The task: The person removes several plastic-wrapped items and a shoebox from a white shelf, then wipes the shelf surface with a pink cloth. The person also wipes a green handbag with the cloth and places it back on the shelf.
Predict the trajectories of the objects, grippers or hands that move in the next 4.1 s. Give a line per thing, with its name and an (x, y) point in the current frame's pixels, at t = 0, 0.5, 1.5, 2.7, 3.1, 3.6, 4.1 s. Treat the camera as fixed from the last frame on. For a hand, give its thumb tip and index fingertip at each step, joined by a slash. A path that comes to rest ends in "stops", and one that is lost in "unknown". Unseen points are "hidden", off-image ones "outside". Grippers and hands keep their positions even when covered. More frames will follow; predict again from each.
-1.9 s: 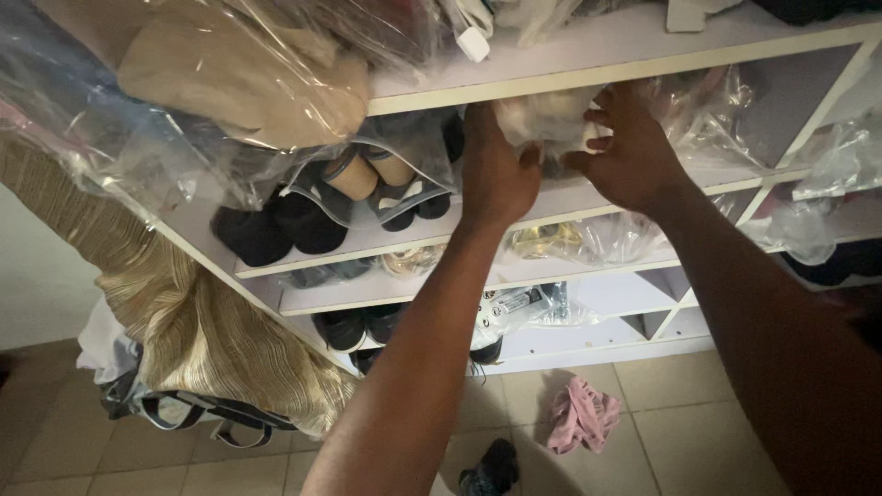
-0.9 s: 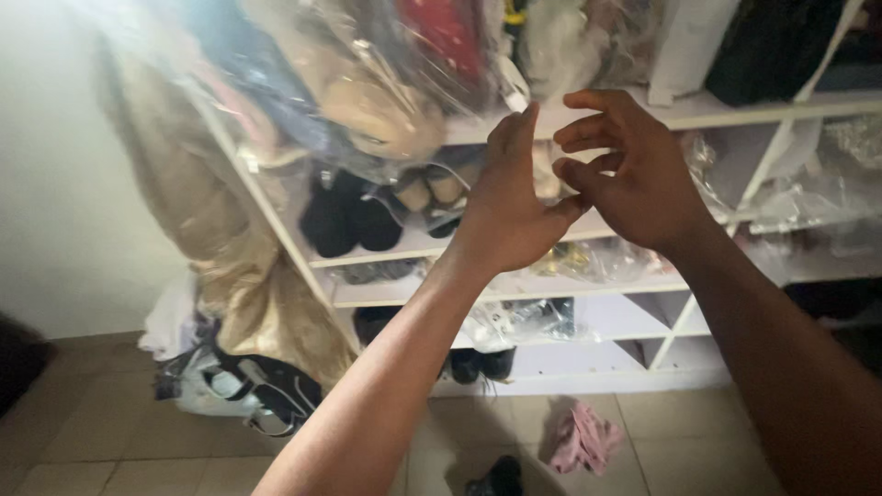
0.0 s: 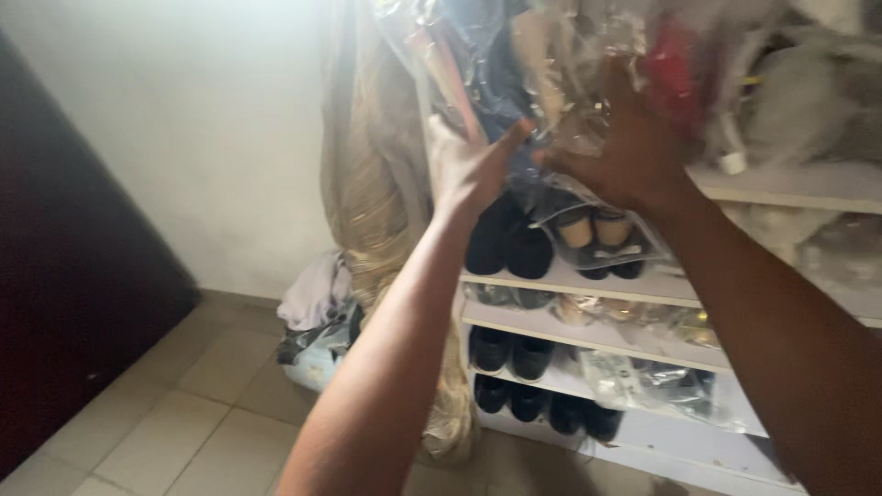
plastic-wrapped blue, beige and pink bags: (510, 76) (496, 81) (508, 101) (514, 159) (516, 175) (502, 188) (485, 239)
left hand: (523, 131)/(444, 122) (514, 126)/(502, 129) (532, 180)/(526, 160) (397, 193)/(462, 171) (480, 192)/(499, 213) (475, 222)/(498, 234) (437, 279)/(474, 267)
right hand: (534, 163)/(609, 50) (529, 148)/(542, 125) (564, 165)/(569, 157) (625, 204)/(658, 161) (618, 183)/(630, 163) (619, 203)/(622, 182) (639, 277)/(621, 255)

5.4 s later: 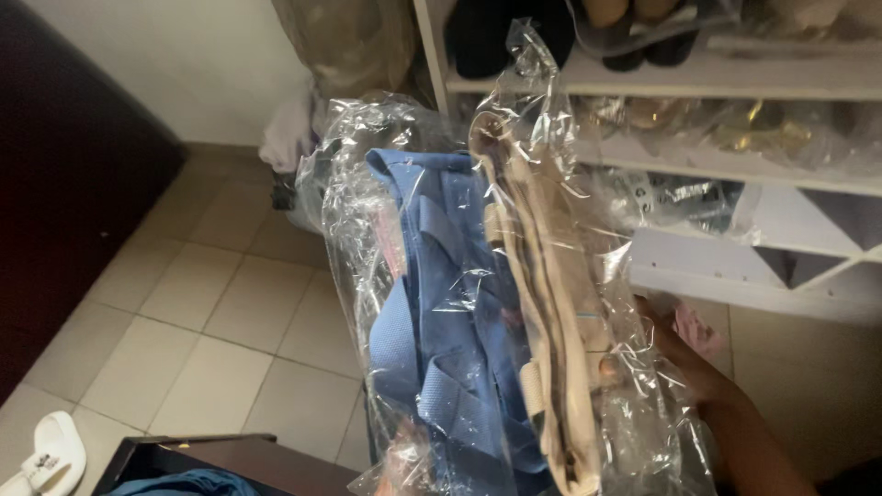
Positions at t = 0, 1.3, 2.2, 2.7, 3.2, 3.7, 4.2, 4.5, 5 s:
plastic-wrapped blue, beige and pink bags: (489, 317) (511, 300) (515, 289) (688, 219) stops
left hand: (416, 385)/(446, 363) (492, 334)/(504, 329) (470, 344)/(446, 326) (536, 236)/(485, 200) (608, 94)/outside outside outside outside outside
right hand: (638, 321)/(631, 296) (574, 348)/(573, 336) (574, 335)/(579, 322) (604, 255)/(605, 223) (687, 138)/(700, 72) outside outside outside outside

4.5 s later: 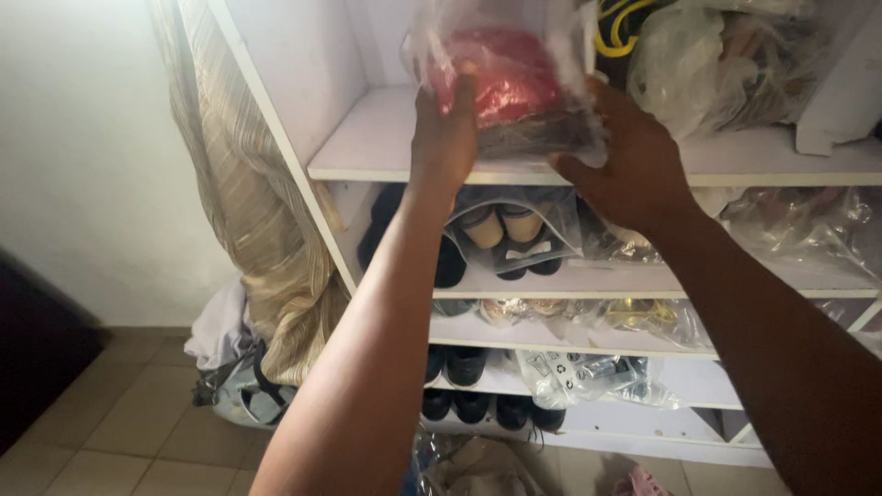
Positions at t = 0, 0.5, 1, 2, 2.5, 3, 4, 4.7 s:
plastic-wrapped red handbag: (507, 83) (485, 101) (493, 118) (462, 283) (472, 414) (491, 453) outside outside
left hand: (473, 71)/(424, 75) (482, 152)/(434, 138) (480, 134)/(463, 159) (409, 381)/(460, 292) outside/(461, 438) outside/(492, 483) outside outside
right hand: (555, 166)/(597, 77) (586, 158)/(591, 119) (575, 182)/(596, 119) (582, 381)/(594, 312) outside/(597, 480) outside outside outside

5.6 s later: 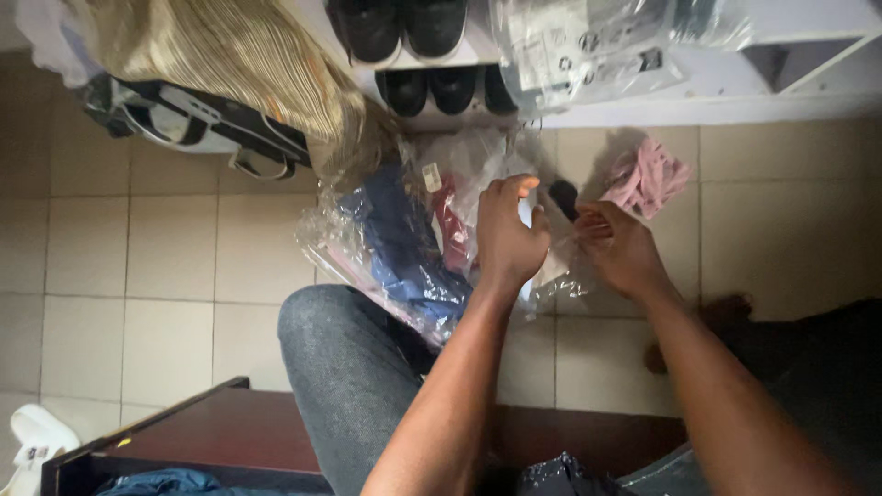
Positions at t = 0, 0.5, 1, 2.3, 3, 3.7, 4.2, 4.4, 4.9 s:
left hand: (536, 212)/(532, 181) (572, 123)/(576, 58) outside unknown
right hand: (581, 240)/(582, 212) (631, 172)/(630, 117) outside unknown

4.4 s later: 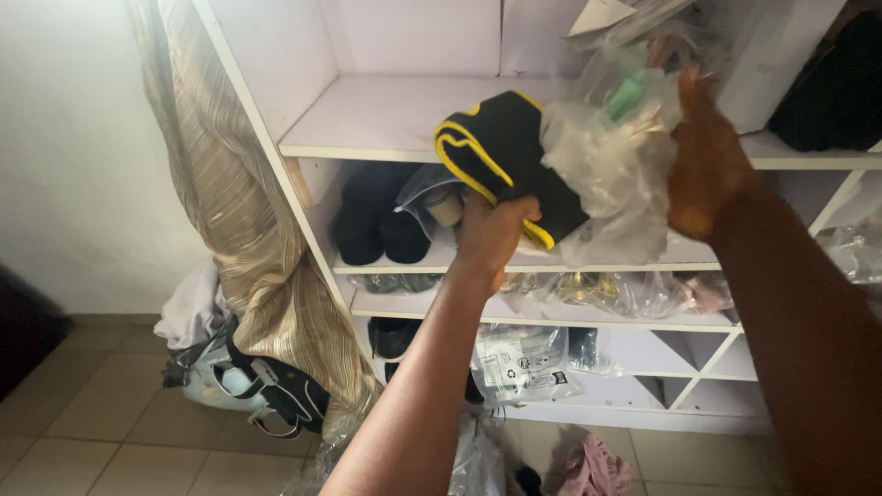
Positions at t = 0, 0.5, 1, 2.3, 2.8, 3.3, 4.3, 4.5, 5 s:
folded black band with yellow trim: (503, 163) (494, 161) (513, 251) (507, 471) (493, 477) (501, 461) outside stops
plastic bag with green item: (613, 158) (603, 190) (623, 287) (569, 477) (548, 490) (546, 479) (555, 491) stops
left hand: (534, 213)/(524, 184) (543, 235)/(530, 189) (532, 349)/(527, 298) outside/(520, 493) outside outside/(492, 467) (496, 350)/(486, 341) (505, 345)/(489, 335) (496, 375)/(458, 343)
right hand: (639, 112)/(630, 121) (627, 136)/(600, 151) (639, 292)/(626, 288) (578, 485)/(576, 470) (554, 494)/(545, 491) (541, 485)/(564, 462) (574, 360)/(576, 350) (574, 341)/(569, 329) (579, 381)/(590, 349)

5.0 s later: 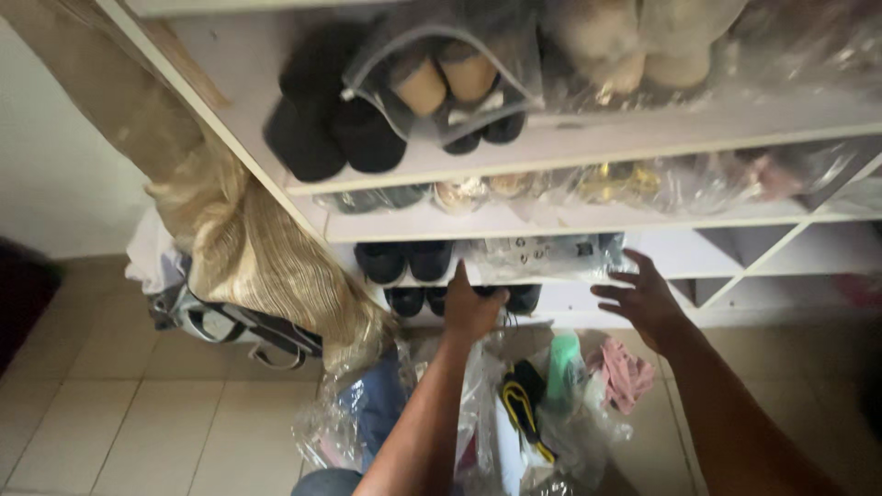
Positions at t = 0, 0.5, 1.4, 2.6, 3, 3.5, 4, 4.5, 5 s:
printed clear plastic shoe bag: (544, 258) (544, 258) (568, 296) (556, 270) (549, 261) stops
left hand: (504, 292)/(455, 257) (497, 281)/(463, 270) (481, 271)/(485, 262) (501, 267)/(498, 254) (493, 277)/(482, 264) (510, 178)/(510, 158) outside outside outside
right hand: (609, 290)/(623, 249) (588, 327)/(572, 319) (604, 322)/(597, 305) (582, 283)/(595, 246) (615, 290)/(595, 261) (735, 207)/(715, 185) outside outside outside

